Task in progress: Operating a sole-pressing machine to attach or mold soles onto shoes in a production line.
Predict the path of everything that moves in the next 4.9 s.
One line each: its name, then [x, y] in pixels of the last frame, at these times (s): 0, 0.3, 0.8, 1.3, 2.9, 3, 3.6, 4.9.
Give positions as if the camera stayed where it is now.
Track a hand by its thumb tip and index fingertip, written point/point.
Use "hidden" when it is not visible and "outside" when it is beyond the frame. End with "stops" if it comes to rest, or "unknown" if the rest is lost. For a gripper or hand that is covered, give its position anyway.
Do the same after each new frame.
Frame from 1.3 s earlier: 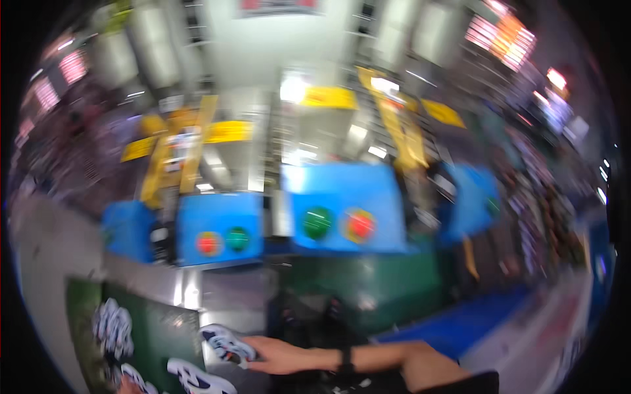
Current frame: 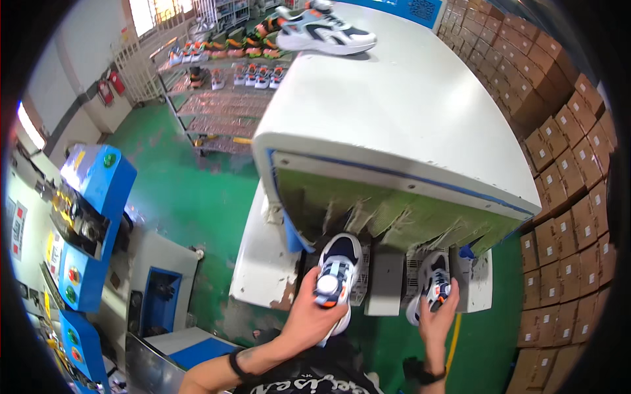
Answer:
white and navy sneaker: [336, 279] [345, 253] [345, 253] [345, 253] hidden hidden hidden hidden
white and navy sneaker: [325, 33] [325, 33] [324, 45] [265, 81] outside outside hidden hidden
white and navy sneaker: hidden hidden hidden hidden outside outside hidden [66, 182]
white and navy sneaker: hidden hidden hidden hidden outside outside outside [80, 254]
left hand: [347, 304]/[320, 270] [332, 292]/[326, 265] [184, 336]/[181, 328] [151, 294]/[166, 261] outside outside outside [55, 252]/[53, 253]
right hand: [429, 297]/[450, 281] [452, 291]/[467, 274] [309, 15]/[329, 6] outside/[262, 12] outside outside outside [77, 175]/[82, 178]

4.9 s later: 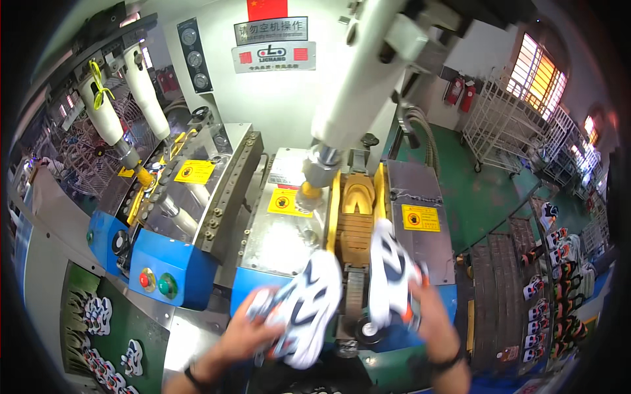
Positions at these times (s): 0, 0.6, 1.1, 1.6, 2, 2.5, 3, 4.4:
white and navy sneaker: [394, 278] [357, 211] [347, 201] [347, 201] [347, 201] [358, 204] [361, 204] [371, 197]
white and navy sneaker: [301, 310] [157, 172] stops
round black adjustment knob: [370, 330] [370, 330] [365, 320] [369, 312] [373, 320] [377, 331] stops
left hand: [284, 327]/[277, 294] [187, 366]/[186, 364] [178, 355]/[167, 352] [184, 361]/[172, 353] [181, 354]/[170, 351] [181, 354]/[164, 350] [172, 362]/[150, 357] outside
right hand: [409, 282]/[404, 274] [359, 200]/[375, 196] [360, 303]/[373, 293] [343, 309]/[354, 296] [329, 345]/[326, 330] [352, 218]/[372, 210] [353, 221]/[383, 206] [410, 81]/[414, 104]

